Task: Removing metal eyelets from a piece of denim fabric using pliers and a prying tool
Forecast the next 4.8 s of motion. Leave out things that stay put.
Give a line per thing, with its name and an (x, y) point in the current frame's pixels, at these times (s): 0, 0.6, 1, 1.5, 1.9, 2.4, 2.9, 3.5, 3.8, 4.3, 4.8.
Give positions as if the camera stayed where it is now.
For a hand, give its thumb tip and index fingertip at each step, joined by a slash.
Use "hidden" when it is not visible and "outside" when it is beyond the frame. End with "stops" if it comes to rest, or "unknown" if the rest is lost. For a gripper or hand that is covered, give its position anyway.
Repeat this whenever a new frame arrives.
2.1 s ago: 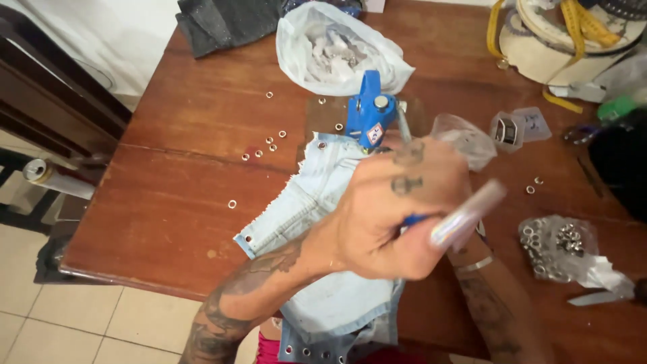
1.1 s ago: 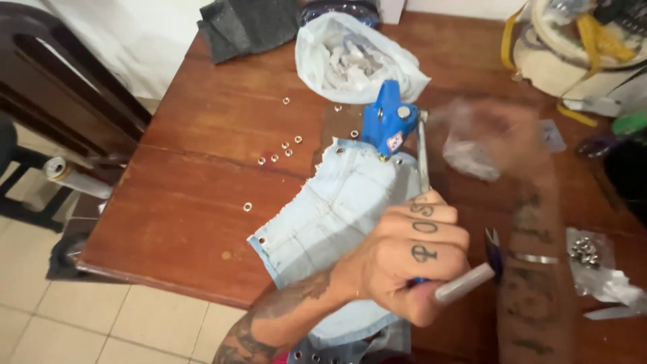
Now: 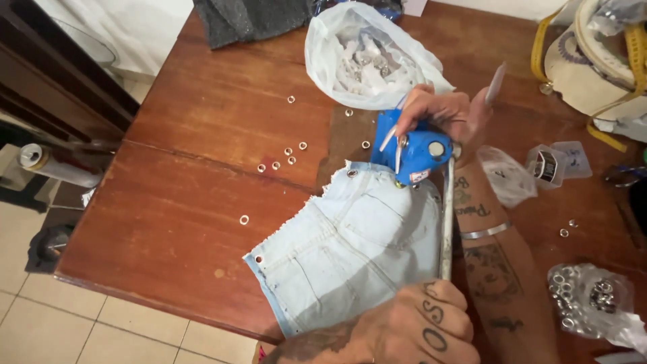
light blue denim piece: (349, 248) (349, 248) (349, 248) (360, 280) (356, 268) (358, 309) (350, 322) (343, 312) (341, 309) (341, 306) (342, 300)
blue eyelet hand press: (409, 150) (411, 154) (430, 182) (422, 158) (400, 153) stops
silver metal eyelet: hidden hidden hidden hidden hidden (395, 218) (381, 336) (374, 336) (374, 344) (372, 332) (367, 330)
left hand: outside outside outside/(557, 362) (505, 11)/(483, 37) (347, 119)/(339, 109) (366, 240)/(359, 220) (337, 337)/(340, 325) (361, 354)/(363, 345) (358, 346)/(350, 362) outside/(353, 354) (356, 356)/(355, 342)
right hand: (487, 88)/(396, 132) (480, 78)/(401, 127) (458, 120)/(440, 84) (412, 212)/(419, 167) (414, 196)/(417, 173) (417, 229)/(417, 203) (426, 342)/(413, 342) (412, 344)/(405, 344) (424, 346)/(407, 323) (404, 343)/(383, 325) (389, 335)/(391, 319)

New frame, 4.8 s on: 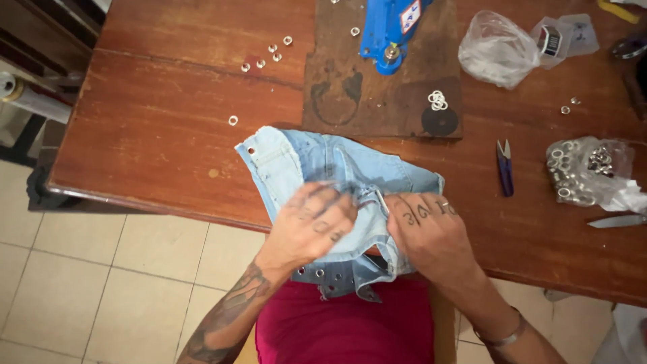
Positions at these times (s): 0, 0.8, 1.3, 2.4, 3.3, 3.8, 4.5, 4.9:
light blue denim piece: (342, 187) (336, 191) (334, 192) (326, 195) (315, 198) (317, 192) stops
silver metal eyelet: (367, 205) (360, 209) (360, 219) (353, 219) hidden hidden (359, 212) (367, 209)
left hand: (356, 220)/(355, 213) (367, 226)/(368, 230) (365, 232)/(371, 241) (344, 225)/(361, 247) (342, 219)/(361, 246) (346, 217)/(365, 252) (335, 208)/(351, 231) (319, 203)/(348, 223)
right hand: (389, 215)/(391, 200) (393, 222)/(387, 215) (383, 223)/(386, 215) (380, 220)/(370, 212) (361, 216)/(370, 196) (355, 216)/(373, 216) (374, 200)/(381, 210) (375, 198)/(385, 209)

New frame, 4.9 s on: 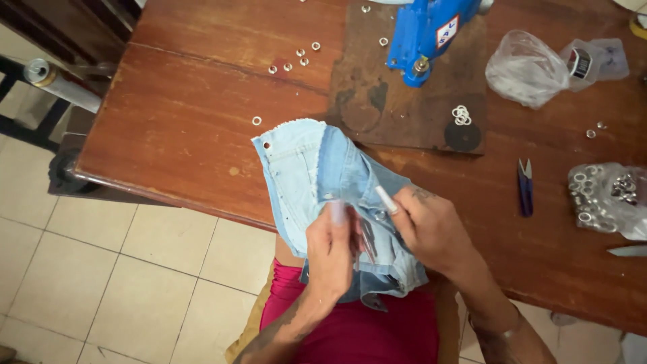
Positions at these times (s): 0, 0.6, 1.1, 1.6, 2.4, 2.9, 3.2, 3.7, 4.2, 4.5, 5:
light blue denim piece: (339, 192) (338, 203) (375, 261) (426, 277) (407, 290) (405, 276) (406, 263) (425, 250) (416, 240) (409, 241) (411, 244)
purple thread snips: (526, 188) (526, 188) (526, 188) (526, 188) (526, 188) (526, 188) (526, 188) (528, 183) (489, 243) (455, 244) (452, 246)
silver metal eyelet: (380, 214) hidden hidden (407, 200) (335, 161) stops
left hand: (337, 205)/(363, 227) (355, 222)/(351, 236) (354, 202)/(373, 203) (479, 213)/(471, 207) (421, 262)/(409, 257) (402, 226)/(399, 238) (400, 215)/(400, 226) (412, 208)/(410, 221) (406, 207)/(411, 214) stops
right hand: (390, 204)/(399, 215) (374, 235)/(370, 197) (444, 292)/(421, 267) (463, 257)/(443, 203) (431, 251)/(418, 242) (433, 231)/(430, 251) (430, 215)/(437, 240) (506, 189)/(546, 200) (487, 258)/(477, 260) (458, 255)/(439, 251) (448, 251)/(451, 250)

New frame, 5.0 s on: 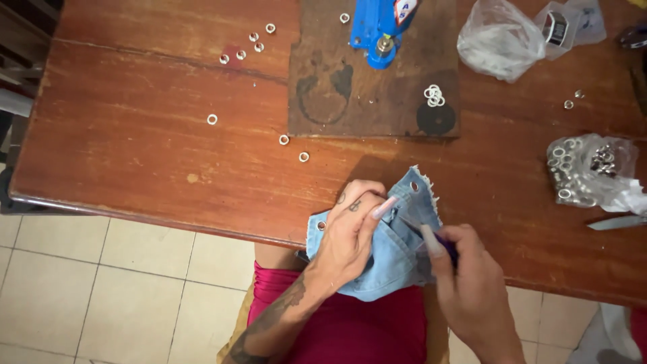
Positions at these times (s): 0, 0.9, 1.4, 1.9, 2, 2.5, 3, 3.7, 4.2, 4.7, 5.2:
light blue denim piece: (389, 245) (394, 249) (390, 249) (391, 247) (391, 248) (393, 247) (395, 250) (399, 251) (402, 241) (390, 236) (402, 246)
purple thread snips: (433, 241) (427, 215) (422, 223) (421, 220) (420, 221) (419, 223) (425, 228) (454, 140) (470, 194) (412, 237) (429, 253)
left hand: (381, 206)/(390, 208) (380, 208)/(389, 209) (380, 210)/(390, 211) (382, 210)/(391, 211) (383, 210)/(391, 211) (384, 220)/(394, 214) (392, 223)/(392, 220) (381, 213)/(388, 217) (383, 208)/(392, 210) (379, 213)/(388, 215) (409, 249)/(398, 229)
right hand: (430, 244)/(433, 242) (426, 230)/(474, 235) (419, 233)/(462, 248) (416, 230)/(459, 246) (416, 231)/(458, 246) (418, 237)/(453, 248) (434, 240)/(458, 252) (439, 145)/(445, 158) (453, 207)/(485, 233) (413, 231)/(418, 274) (425, 254)/(431, 293)

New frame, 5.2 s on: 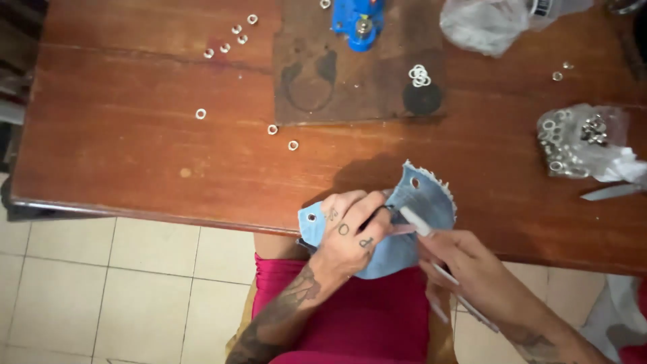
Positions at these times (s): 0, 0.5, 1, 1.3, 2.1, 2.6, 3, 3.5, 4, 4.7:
light blue denim piece: (392, 227) (387, 224) (386, 228) (377, 233) (381, 220) (373, 216) (375, 216) (372, 219) (371, 216) (389, 224)
purple thread snips: (414, 231) (406, 229) (465, 139) (409, 125) (416, 216) (392, 217) (392, 215) (390, 214) (389, 213) (405, 232)
left hand: (399, 229)/(388, 211) (396, 219)/(380, 209) (367, 203)/(372, 201) (364, 200)/(371, 199) (363, 188)/(371, 198) (357, 193)/(369, 198) (357, 194)/(368, 199) (358, 194)/(367, 201) (358, 193)/(366, 201) (384, 233)/(372, 228)
right hand: (416, 234)/(423, 271) (409, 229)/(427, 267) (450, 146)/(455, 148) (397, 133)/(417, 139) (416, 227)/(428, 267) (396, 216)/(402, 261) (396, 216)/(407, 259) (394, 214)/(409, 257) (394, 214)/(409, 259) (417, 235)/(448, 271)

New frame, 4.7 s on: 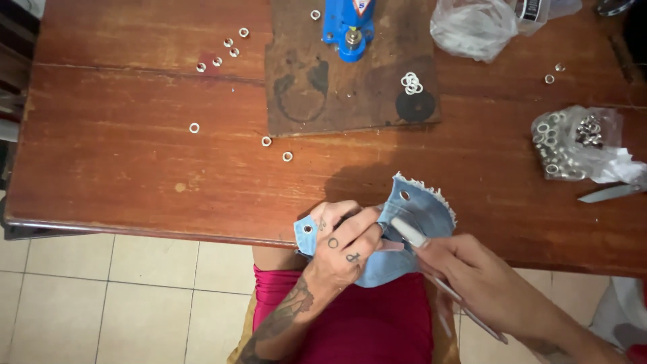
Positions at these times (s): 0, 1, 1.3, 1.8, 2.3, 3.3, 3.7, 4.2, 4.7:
light blue denim piece: (389, 233) (368, 250) (371, 239) (380, 232) (375, 232) (393, 238) (386, 238) (376, 247) (386, 250)
purple thread snips: (404, 241) (389, 153) (403, 135) (465, 226) (390, 236) (401, 256) (481, 196) (421, 138) hidden
left hand: (384, 241)/(372, 237) (359, 215)/(361, 218) (354, 212)/(362, 216) (358, 202)/(366, 207) (355, 211)/(366, 213) (401, 258)/(375, 243) (379, 234)/(371, 232) (362, 222)/(367, 216) (382, 223)/(373, 229)
right hand: (417, 244)/(449, 281) (376, 159)/(393, 165) (393, 147)/(405, 156) (481, 223)/(462, 269) (395, 228)/(404, 279) (410, 259)/(420, 301) (477, 194)/(475, 177) (414, 144)/(416, 171) (399, 132)/(399, 169)

